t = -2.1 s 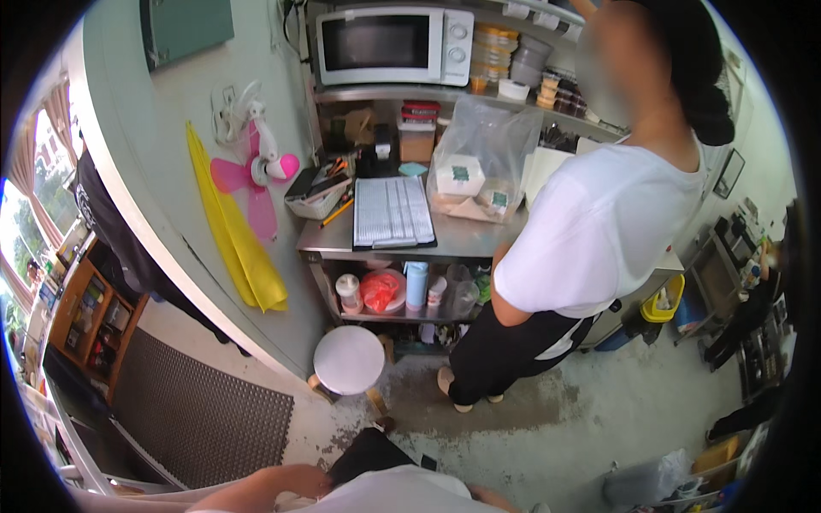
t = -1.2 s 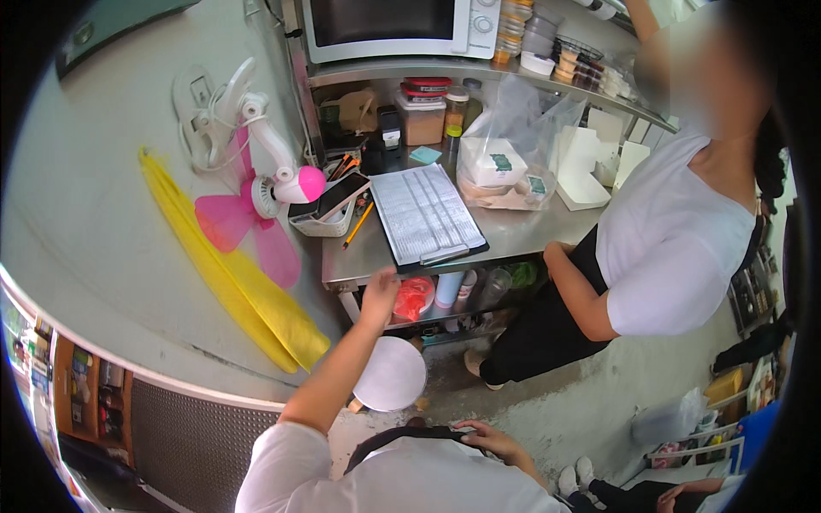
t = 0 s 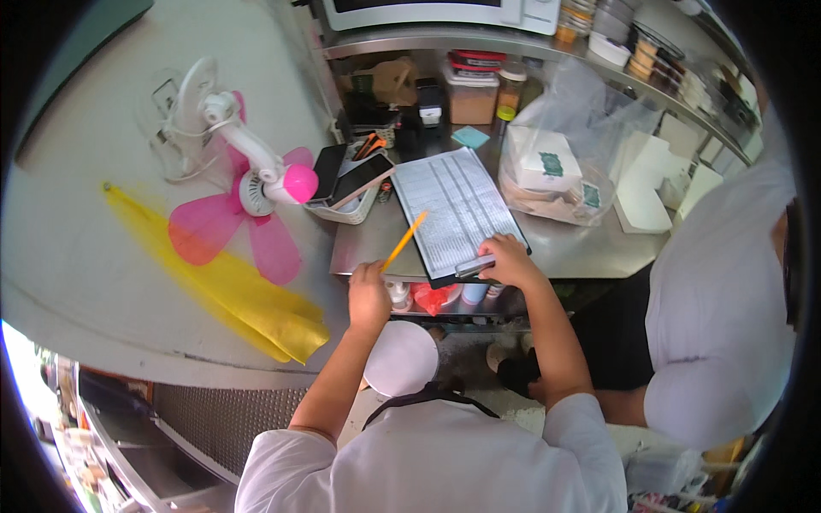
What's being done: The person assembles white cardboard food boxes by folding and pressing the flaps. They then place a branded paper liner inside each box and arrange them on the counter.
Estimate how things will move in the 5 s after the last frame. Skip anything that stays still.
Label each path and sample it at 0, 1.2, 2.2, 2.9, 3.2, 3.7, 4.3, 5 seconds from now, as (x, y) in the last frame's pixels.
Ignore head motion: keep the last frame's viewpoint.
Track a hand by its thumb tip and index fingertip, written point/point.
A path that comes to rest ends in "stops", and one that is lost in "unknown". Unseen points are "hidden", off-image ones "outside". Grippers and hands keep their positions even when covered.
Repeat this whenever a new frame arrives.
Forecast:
black clipboard with printed sheets: (457, 214) (459, 209) (458, 208) (456, 210) (457, 217) (458, 239) (451, 215) (534, 2)
yellow pencil: (403, 241) (466, 259) (468, 261) (475, 267) (477, 265) (466, 302) (453, 347) (527, 43)
left hand: (379, 277)/(381, 264) (449, 264)/(455, 259) (450, 266)/(458, 261) (452, 278)/(457, 246) (420, 279)/(416, 273) (418, 300)/(416, 295) (383, 310)/(377, 274) outside
right hand: (482, 277)/(484, 255) (483, 277)/(484, 256) (485, 277)/(485, 260) (485, 274)/(483, 255) (517, 285)/(514, 266) (518, 283)/(528, 278) (525, 328)/(534, 302) (646, 242)/(637, 209)

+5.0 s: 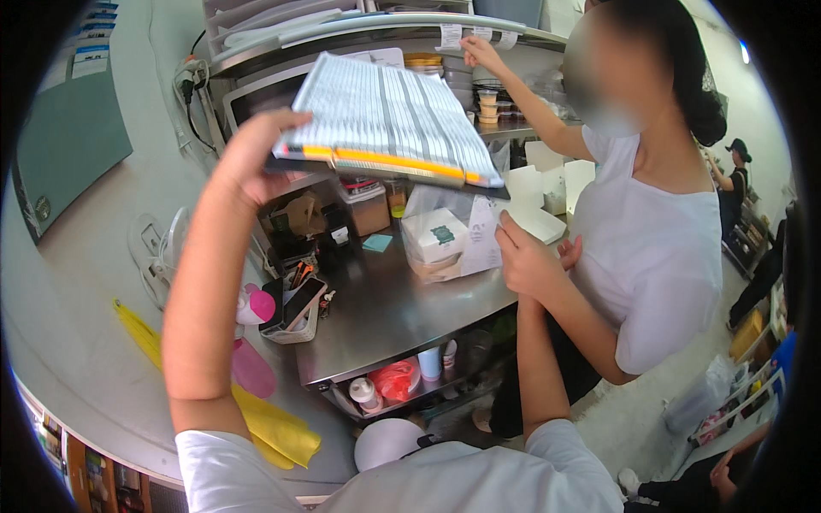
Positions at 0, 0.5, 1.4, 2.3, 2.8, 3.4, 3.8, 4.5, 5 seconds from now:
black clipboard with printed sheets: (385, 122) (469, 57) hidden (407, 37) (416, 49) (452, 64) (455, 94) outside outside
yellow pencil: (382, 160) (501, 58) hidden (423, 59) (434, 70) (467, 80) (480, 120) outside hidden
branded paper liner: (484, 235) (483, 281) (495, 359) (531, 369) (542, 372) (596, 378) (599, 335) (508, 384) (645, 413)
left hand: (308, 111)/(311, 121) (322, 18)/(343, 24) (343, 0)/outside (342, 22)/(344, 32) (340, 28)/(350, 38) (383, 37)/(389, 45) (405, 71)/(410, 78) outside (593, 421)/(606, 400)
right hand: (533, 246)/(513, 228) (489, 275)/(490, 256) (530, 354)/(526, 340) (545, 349)/(541, 335) (579, 338)/(569, 319) (614, 333)/(598, 307) (622, 272)/(601, 241) (515, 368)/(498, 367) (637, 419)/(636, 421)

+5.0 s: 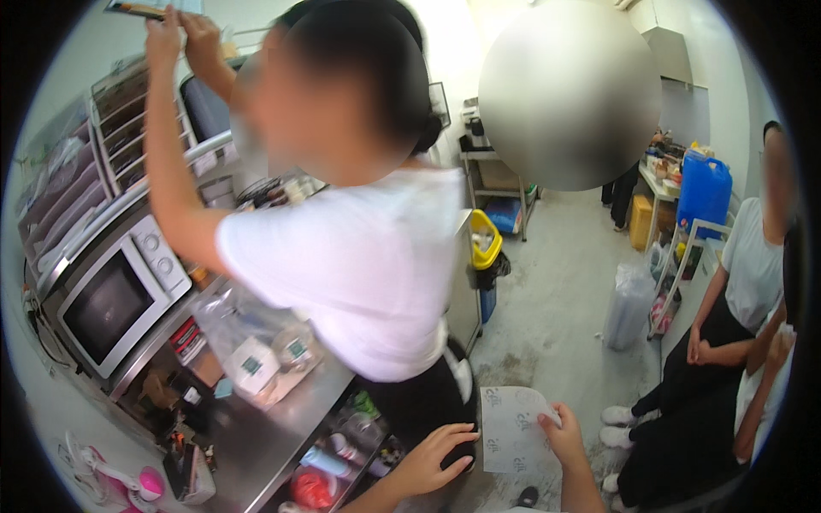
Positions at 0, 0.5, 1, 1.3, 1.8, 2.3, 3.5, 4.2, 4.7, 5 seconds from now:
branded paper liner: (518, 430) (547, 360) (447, 272) (405, 284) (406, 316) (391, 310) (423, 290) (426, 156) (405, 211) (413, 235)
white cardboard food box: hidden hidden hidden hidden (309, 70) (289, 67) hidden (361, 177) (373, 214) (382, 231)
left hand: (469, 461)/(473, 435) (528, 380)/(526, 372) (434, 284)/(430, 284) (398, 298)/(387, 300) (419, 300)/(412, 314) (419, 296)/(412, 313) (430, 292)/(418, 301) (439, 162)/(440, 150) (433, 209)/(420, 206) (415, 252)/(398, 272)
right hand: (539, 416)/(541, 416) (569, 352)/(568, 354) (496, 210)/(490, 209) (421, 128)/(416, 128) (327, 64)/(319, 64) (303, 65)/(301, 65) unknown

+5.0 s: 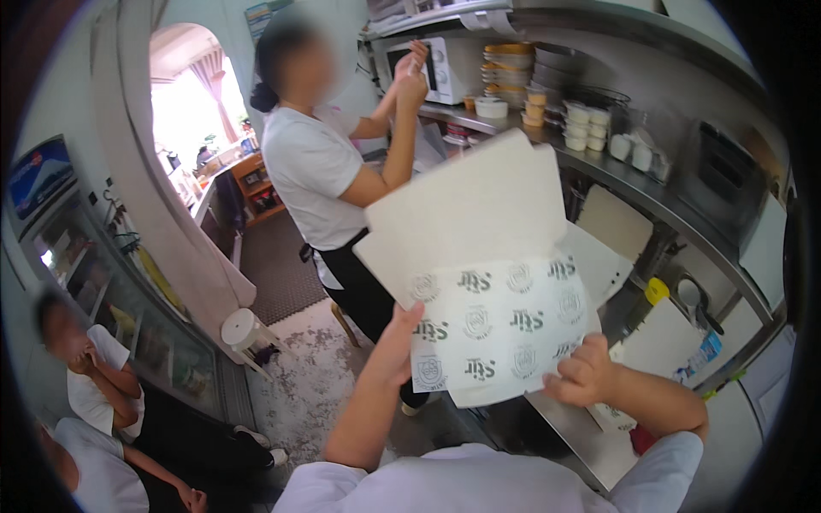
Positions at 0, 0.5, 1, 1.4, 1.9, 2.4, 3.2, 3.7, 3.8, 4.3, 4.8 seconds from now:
branded paper liner: (498, 327) (474, 358) (475, 364) (470, 366) (461, 378) (347, 389) (294, 339) (281, 297) (284, 296) (314, 273) (345, 283)
white cardboard food box: (477, 256) (466, 303) (463, 307) (458, 308) (453, 322) (311, 347) (257, 330) (254, 307) (251, 299) (287, 263) (333, 224)
left hand: (422, 306)/(420, 289) (408, 326)/(426, 322) (401, 322)/(422, 321) (393, 323)/(416, 322) (384, 340)/(411, 334) (262, 376)/(279, 361) (225, 334)/(236, 334) (226, 311)/(238, 310) (226, 296)/(239, 296) (263, 239)/(271, 243) (307, 196)/(317, 200)
right hand: (544, 383)/(551, 383) (524, 404)/(531, 408) (518, 416)/(495, 418) (514, 421)/(507, 415) (511, 411)/(504, 405) (386, 342)/(375, 340) (299, 310)/(299, 303) (293, 274)/(308, 251) (300, 271)/(316, 252) (318, 282)/(333, 276) (347, 296)/(357, 292)

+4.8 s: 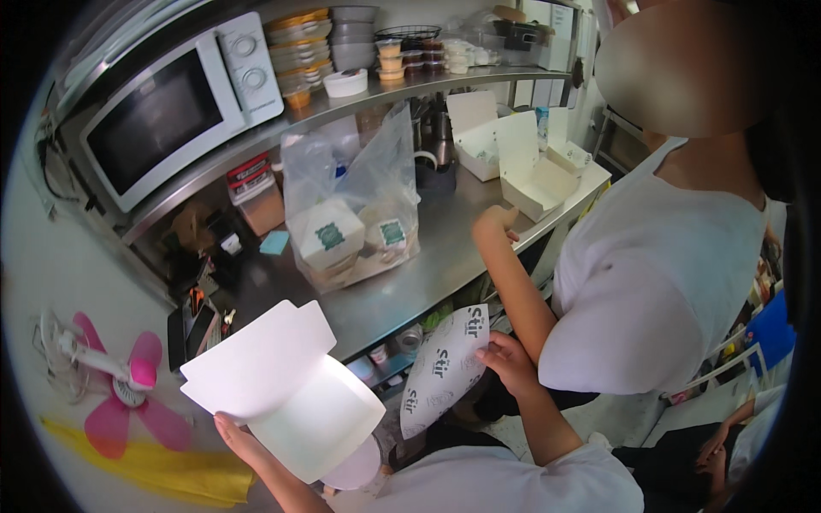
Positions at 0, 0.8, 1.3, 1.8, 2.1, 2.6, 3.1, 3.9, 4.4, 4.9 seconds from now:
branded paper liner: (444, 366) (331, 331) (278, 330) (283, 351) (287, 349) (291, 349) (280, 347) (303, 350) stops
white cardboard food box: (285, 391) (247, 313) (247, 313) (247, 313) (247, 313) (269, 315) (284, 317) stops
left hand: (215, 415)/(219, 404) (272, 368)/(248, 333) (251, 346)/(244, 334) (237, 358)/(244, 368) (246, 362)/(247, 373) (256, 364)/(253, 367) (255, 374)/(238, 355) (298, 375)/(300, 347) (298, 378)/(297, 349) (296, 379)/(293, 344)
right hand: (477, 355)/(470, 343) (327, 321)/(326, 317) (262, 314)/(259, 315) (312, 317)/(311, 302) (317, 315)/(312, 293) (320, 308)/(311, 287) (316, 317)/(304, 299) (331, 355)/(313, 347) (328, 351)/(316, 347) (334, 347)/(313, 326)

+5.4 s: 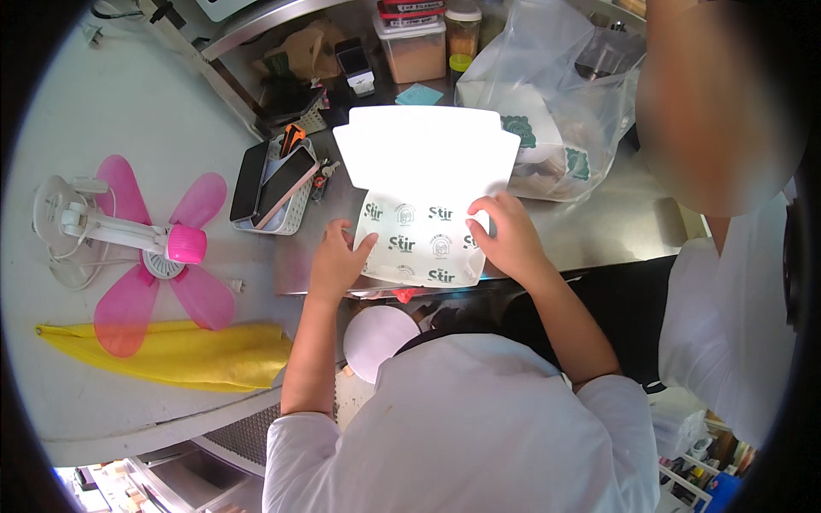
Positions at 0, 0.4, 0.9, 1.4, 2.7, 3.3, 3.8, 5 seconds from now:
left hand: (372, 236)/(350, 222) (380, 216)/(365, 219) (381, 218)/(364, 221) (384, 222)/(369, 223) (402, 267)/(410, 239) (393, 258)/(396, 230) (396, 260)/(393, 229) unknown
right hand: (469, 230)/(473, 216) (479, 247)/(478, 238) (478, 263)/(477, 250) (450, 277)/(464, 278) (457, 253)/(454, 238) (446, 256)/(442, 220) stops

